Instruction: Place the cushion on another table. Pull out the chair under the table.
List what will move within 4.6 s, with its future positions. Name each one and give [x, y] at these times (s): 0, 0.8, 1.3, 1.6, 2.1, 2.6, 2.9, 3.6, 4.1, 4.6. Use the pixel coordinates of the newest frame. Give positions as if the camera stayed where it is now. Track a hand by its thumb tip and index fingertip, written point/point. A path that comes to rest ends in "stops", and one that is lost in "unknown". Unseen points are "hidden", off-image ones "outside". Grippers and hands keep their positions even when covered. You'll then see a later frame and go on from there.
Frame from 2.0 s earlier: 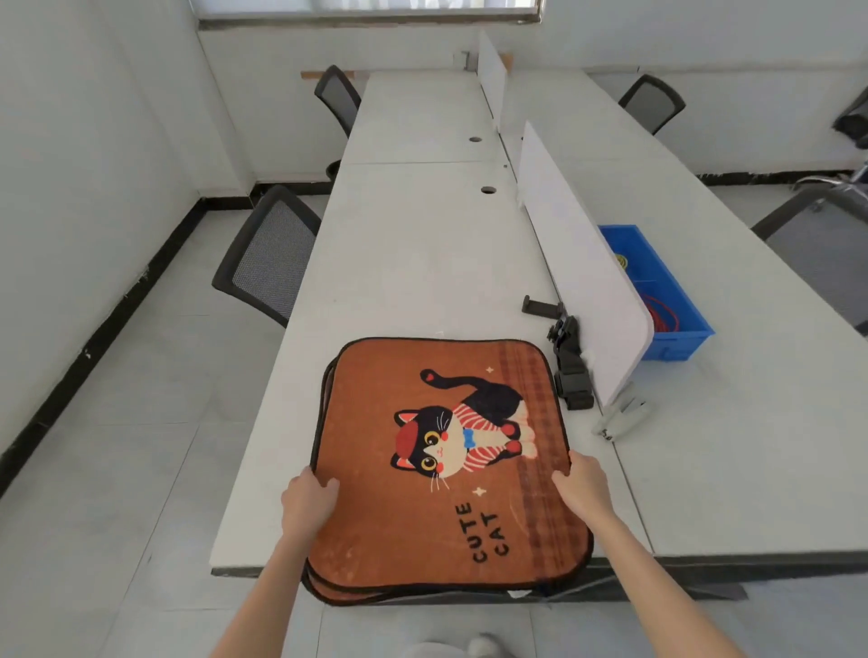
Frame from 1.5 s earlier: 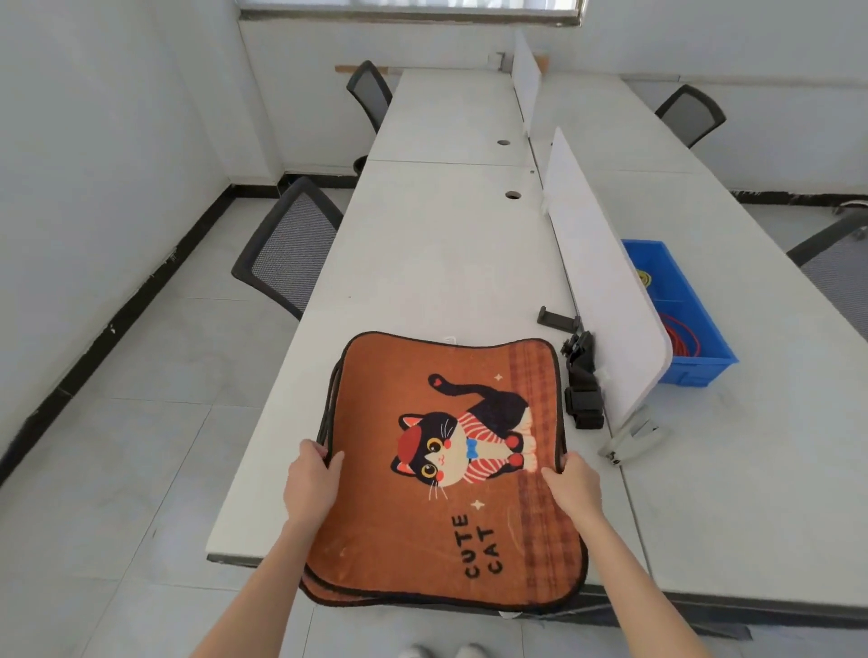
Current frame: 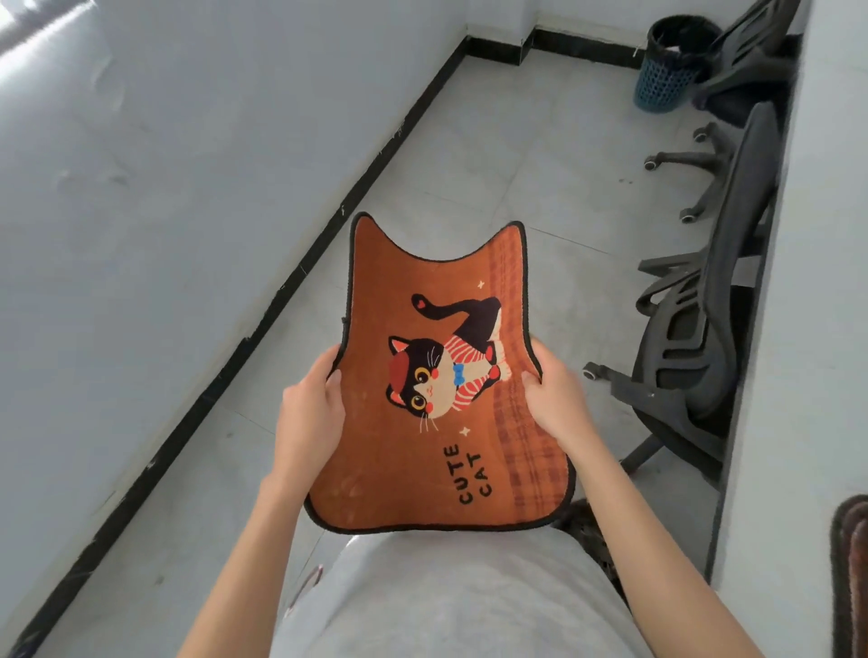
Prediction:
orange cat-print cushion: [439, 393] [505, 91] outside outside outside outside outside stops
black mesh-back office chair: [746, 75] [746, 75] [746, 75] [746, 75] [746, 75] [746, 75] [746, 75] [732, 76] [715, 86] [694, 86]
left hand: [334, 367]/[341, 339] [468, 12]/[481, 9] outside outside outside outside outside outside outside outside
right hand: [524, 366]/[514, 326] [561, 80]/[569, 66] outside outside outside outside outside outside outside outside

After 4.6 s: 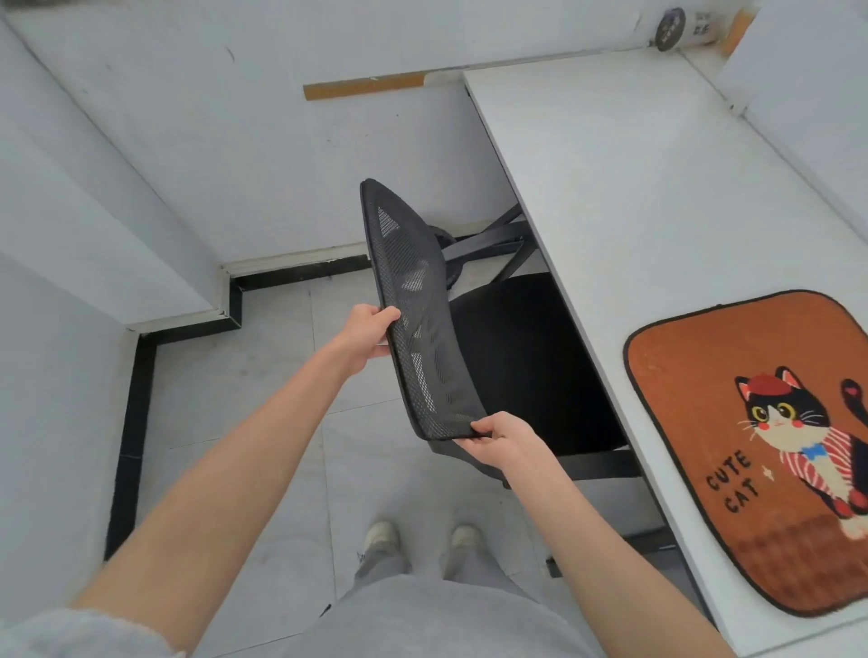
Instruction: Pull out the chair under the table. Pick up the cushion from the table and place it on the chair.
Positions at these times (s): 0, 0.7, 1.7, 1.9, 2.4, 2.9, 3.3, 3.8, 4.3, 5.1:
orange cat-print cushion: [787, 441] [787, 441] [787, 441] [787, 441] [767, 435] [773, 427] [635, 343] [444, 344] [442, 377] [447, 372]
black mesh-back office chair: [475, 346] [387, 366] [351, 386] stops
left hand: [398, 313]/[402, 320] [220, 333]/[230, 340] [548, 356]/[558, 339] [665, 360]/[663, 341] [705, 346]/[687, 313] [713, 311]/[701, 307] [542, 290]/[537, 282] [359, 350]/[357, 337] [368, 396]/[361, 389] [438, 409]/[448, 400]
right hand: [476, 442]/[469, 431] [295, 470]/[300, 452] [713, 518]/[716, 504] [857, 547]/outside outside outside [755, 361]/[770, 318] [507, 311]/[510, 280] [507, 366]/[514, 342] [536, 381]/[530, 370]

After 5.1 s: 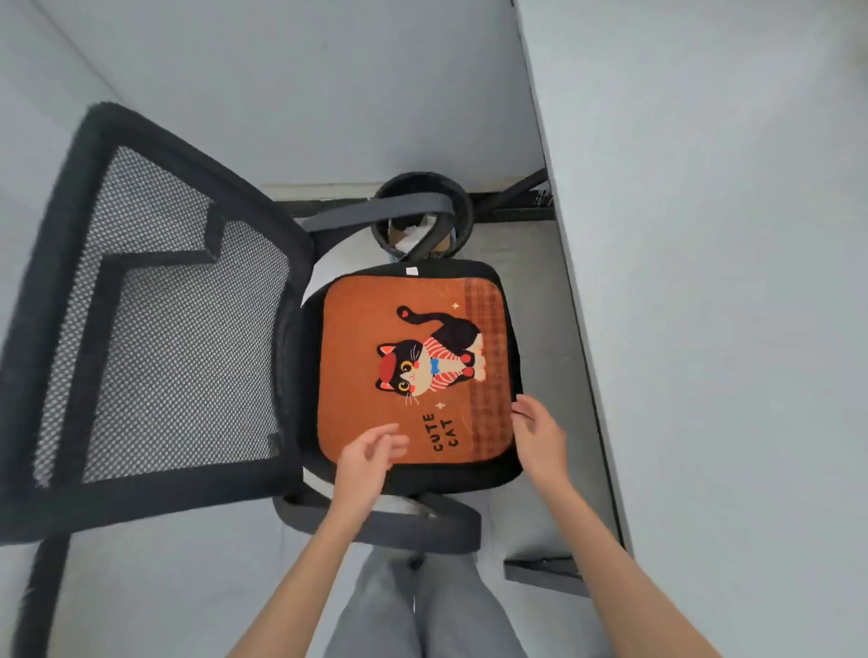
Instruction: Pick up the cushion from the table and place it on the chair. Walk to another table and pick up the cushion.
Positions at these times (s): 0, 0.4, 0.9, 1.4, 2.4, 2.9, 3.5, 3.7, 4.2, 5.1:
left hand: [386, 438]/[401, 428] [387, 510]/[417, 502] outside outside unknown
right hand: [519, 417]/[516, 398] [619, 598]/[598, 575] outside outside unknown

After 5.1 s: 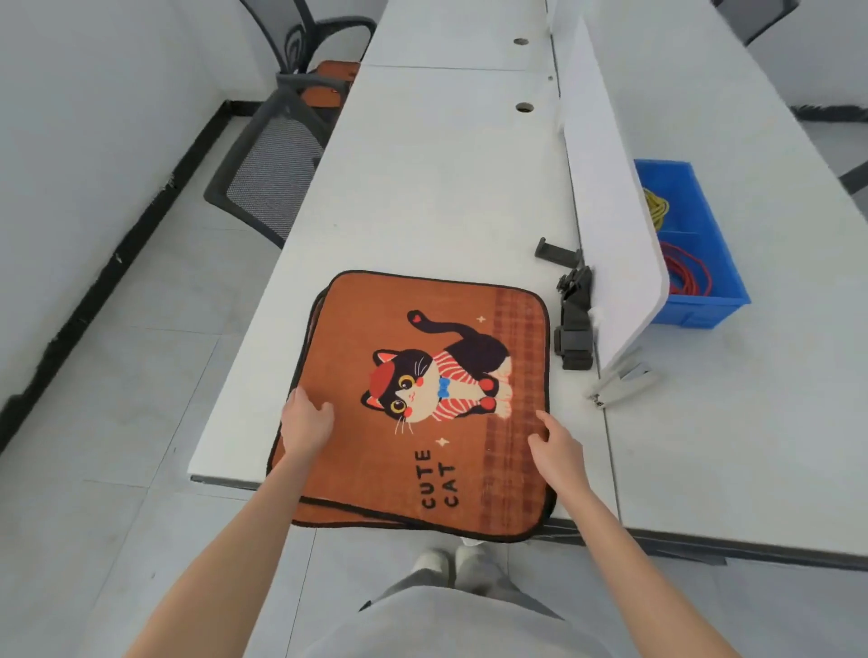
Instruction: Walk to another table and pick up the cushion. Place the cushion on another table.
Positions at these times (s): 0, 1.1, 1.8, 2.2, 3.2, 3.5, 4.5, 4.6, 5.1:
orange cat-print cushion: [423, 393] [270, 444] outside outside [125, 118] [193, 66] [389, 39] [406, 43] [435, 98]
left hand: [324, 405]/[305, 392] [109, 484]/[113, 482] outside outside [50, 86]/[59, 96] [136, 32]/[144, 40] outside outside [425, 48]/[431, 52]
right hand: [532, 429]/[537, 407] [346, 398]/[335, 372] [29, 458]/[39, 446] outside/[4, 320] [153, 104]/[163, 106] [214, 51]/[222, 53] [382, 36]/[396, 43] [401, 39]/[413, 47] [419, 108]/[425, 121]

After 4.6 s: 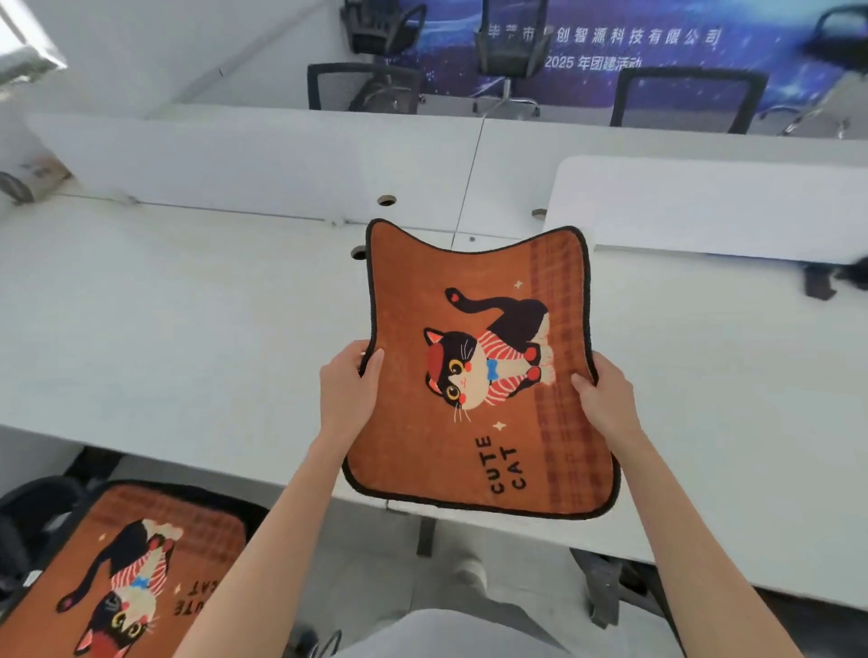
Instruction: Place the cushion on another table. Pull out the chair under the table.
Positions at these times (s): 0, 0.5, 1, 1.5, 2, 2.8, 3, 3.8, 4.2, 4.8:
black mesh-back office chair: [759, 610] [759, 610] [759, 610] outside [819, 650] outside outside outside outside outside
left hand: [377, 346]/[382, 344] [377, 368]/[373, 362] [482, 378]/[493, 363] outside outside outside outside outside outside [480, 504]/[487, 489]
right hand: [573, 364]/[569, 352] [571, 391]/[588, 388] [648, 453]/[659, 437] outside outside outside outside unknown

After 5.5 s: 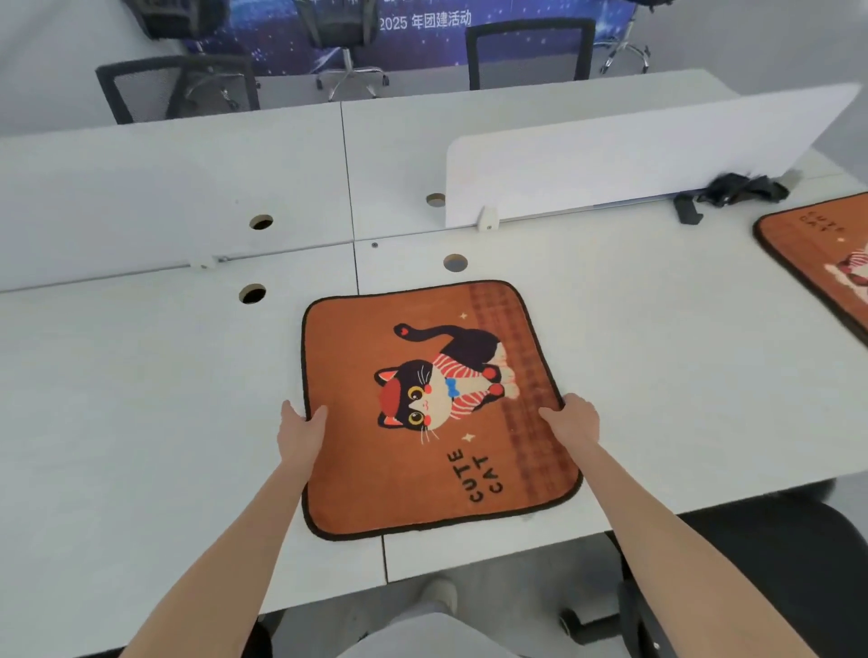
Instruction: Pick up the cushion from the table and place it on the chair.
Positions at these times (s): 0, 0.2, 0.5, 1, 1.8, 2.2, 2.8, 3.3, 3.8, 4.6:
orange cat-print cushion: [434, 400] [483, 413] [715, 530] outside [793, 619] [788, 617] [809, 613] [777, 609] [797, 624] [794, 623]
left hand: [326, 404]/[296, 403] [378, 374]/[377, 380] [614, 413]/[613, 413] [840, 620]/[836, 601] [747, 544]/[747, 517] [741, 512]/[729, 490] [710, 622]/[712, 631] [722, 513]/[715, 480] [702, 532]/[700, 508] [673, 536]/[677, 515]
right hand: [542, 407]/[559, 405] [591, 435]/[599, 435] [864, 643]/outside outside outside outside outside outside outside outside

